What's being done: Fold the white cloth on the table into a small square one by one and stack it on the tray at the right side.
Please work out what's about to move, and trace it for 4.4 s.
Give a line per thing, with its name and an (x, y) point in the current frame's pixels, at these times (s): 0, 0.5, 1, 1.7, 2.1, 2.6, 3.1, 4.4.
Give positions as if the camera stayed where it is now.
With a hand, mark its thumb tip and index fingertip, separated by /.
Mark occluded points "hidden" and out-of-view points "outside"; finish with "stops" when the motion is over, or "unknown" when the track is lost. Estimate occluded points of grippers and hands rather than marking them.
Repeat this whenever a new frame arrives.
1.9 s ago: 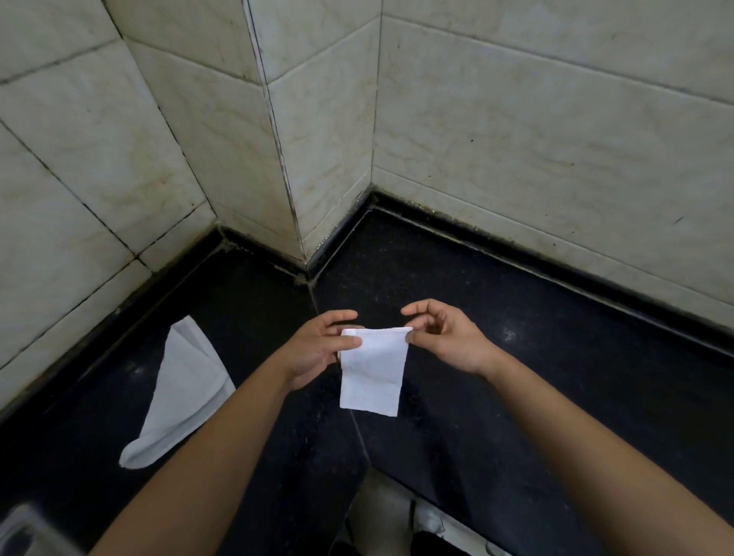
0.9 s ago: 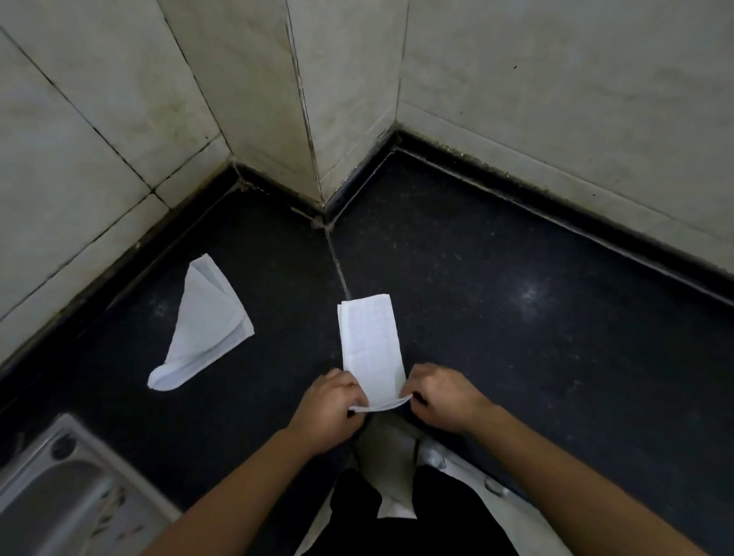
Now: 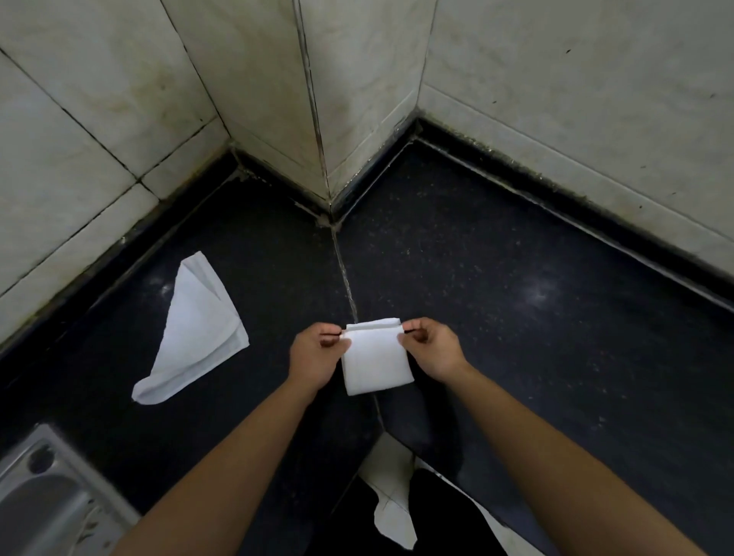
white cloth: (376, 358) (375, 354) (375, 356) (378, 378) (379, 387) (389, 345) (446, 354) outside
left hand: (347, 343)/(342, 332) (347, 335)/(339, 320) (363, 380)/(354, 334) (351, 376)/(332, 360) (353, 387)/(329, 357) (390, 342)/(392, 337) (427, 318)/(420, 332) unknown
right hand: (400, 336)/(401, 330) (401, 331)/(403, 314) (386, 375)/(393, 332) (415, 364)/(429, 355) (400, 372)/(400, 368) (396, 350)/(396, 347) (483, 351)/(468, 358) unknown

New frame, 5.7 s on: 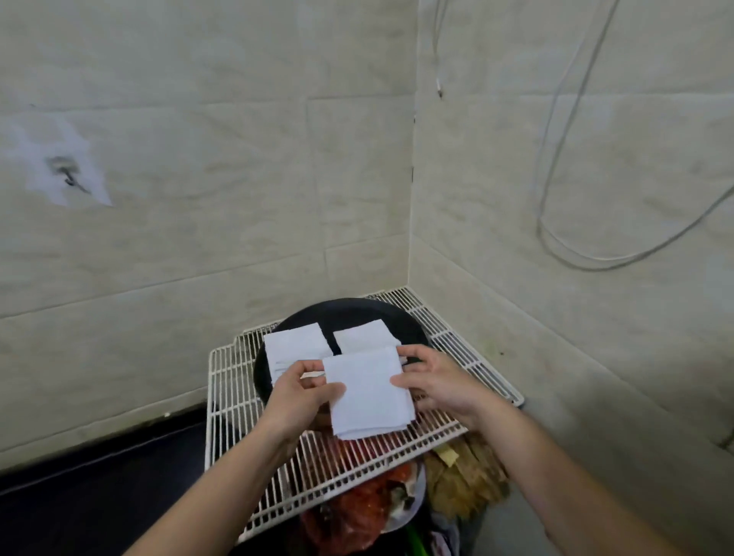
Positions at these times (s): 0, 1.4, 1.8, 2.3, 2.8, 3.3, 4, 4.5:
white cloth: (368, 393) (368, 337) (368, 337) (368, 337) hidden hidden hidden hidden
left hand: (342, 388)/(332, 372) (354, 335)/(339, 307) (281, 438)/(245, 400) outside unknown
right hand: (392, 379)/(390, 354) (408, 314)/(405, 297) (334, 397)/(337, 352) outside unknown

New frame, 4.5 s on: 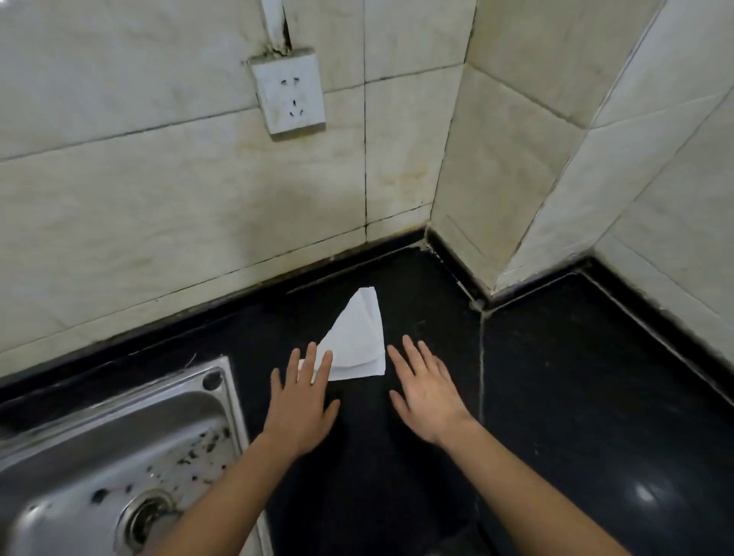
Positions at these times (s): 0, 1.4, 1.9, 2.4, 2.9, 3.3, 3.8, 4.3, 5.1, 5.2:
white cloth: (354, 339) (509, 382) (508, 390) (482, 474) (489, 451) (482, 440) (483, 432) (473, 433) (482, 446) (481, 449)
left hand: (339, 396)/(325, 348) (463, 328)/(470, 329) (437, 438)/(446, 427) (399, 544)/(417, 536) (432, 429)/(433, 422) (426, 401)/(424, 393) (438, 399)/(424, 374) (457, 431)/(450, 393) (489, 407)/(506, 383) (498, 408)/(534, 397)
right hand: (392, 386)/(394, 340) (640, 365)/(631, 352) (584, 475)/(571, 454) outside (559, 454)/(556, 445) (548, 424)/(546, 418) (538, 421)/(545, 401) (490, 435)/(502, 402) (534, 461)/(536, 461) (535, 463)/(537, 463)

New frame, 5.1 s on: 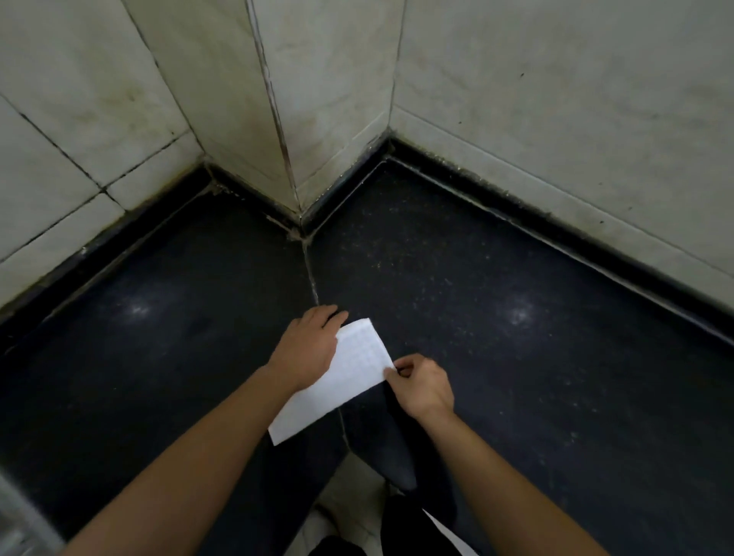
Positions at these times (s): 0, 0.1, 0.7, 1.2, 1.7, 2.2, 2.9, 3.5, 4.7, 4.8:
white cloth: (338, 377) (339, 380) (329, 372) (349, 335) (345, 416) (343, 404) (340, 377) (339, 375) (333, 406) (332, 406)
left hand: (333, 336)/(344, 304) (344, 331)/(375, 304) (345, 317)/(355, 310) (309, 376)/(313, 367) (324, 496)/(321, 488) (322, 459)/(317, 454) (307, 360)/(301, 355) (328, 396)/(312, 350) (301, 408)/(281, 382) (303, 398)/(280, 366)
right hand: (388, 366)/(394, 362) (391, 367)/(394, 364) (387, 344)/(388, 328) (391, 372)/(389, 358) (391, 481)/(390, 470) (382, 441)/(386, 436) (362, 343)/(361, 338) (354, 388)/(359, 340) (362, 388)/(367, 379) (359, 386)/(361, 380)

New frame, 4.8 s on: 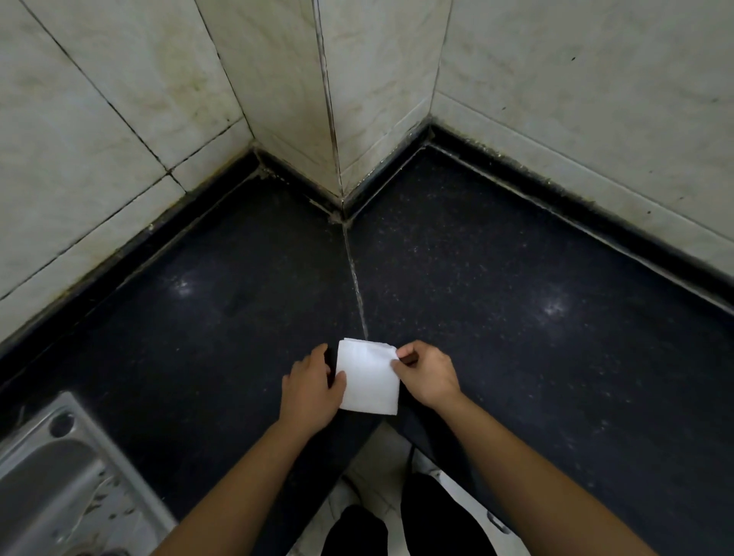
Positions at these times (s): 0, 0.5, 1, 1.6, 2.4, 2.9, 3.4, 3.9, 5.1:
white cloth: (368, 377) (375, 382) (351, 342) (639, 549) hidden hidden hidden hidden hidden
left hand: (342, 368)/(321, 339) (351, 360)/(352, 355) (328, 328)/(327, 321) (591, 497)/(594, 472) unknown
right hand: (394, 361)/(395, 355) (403, 374)/(396, 347) (390, 318)/(388, 334) outside/(715, 521) unknown

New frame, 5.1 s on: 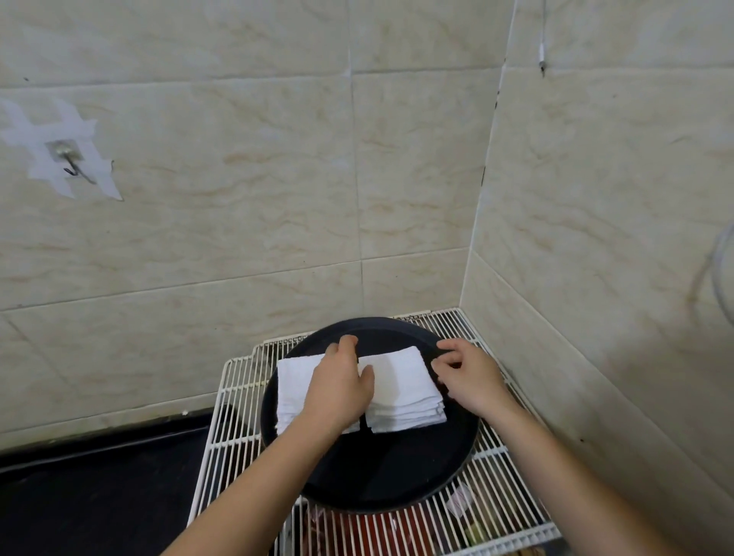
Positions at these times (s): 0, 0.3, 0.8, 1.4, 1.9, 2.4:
stack of folded white cloths: (297, 390) (297, 390) (297, 390) (326, 402) stops
left hand: (367, 362)/(355, 336) (393, 391)/(379, 359) (361, 367)/(344, 334) (317, 402)/(311, 375) (327, 319)/(317, 310) (381, 341)/(376, 362)
right hand: (434, 359)/(437, 343) (415, 391)/(414, 359) (421, 386)/(432, 357) (419, 391)/(428, 364) (420, 394)/(414, 385) (382, 430)/(370, 435)

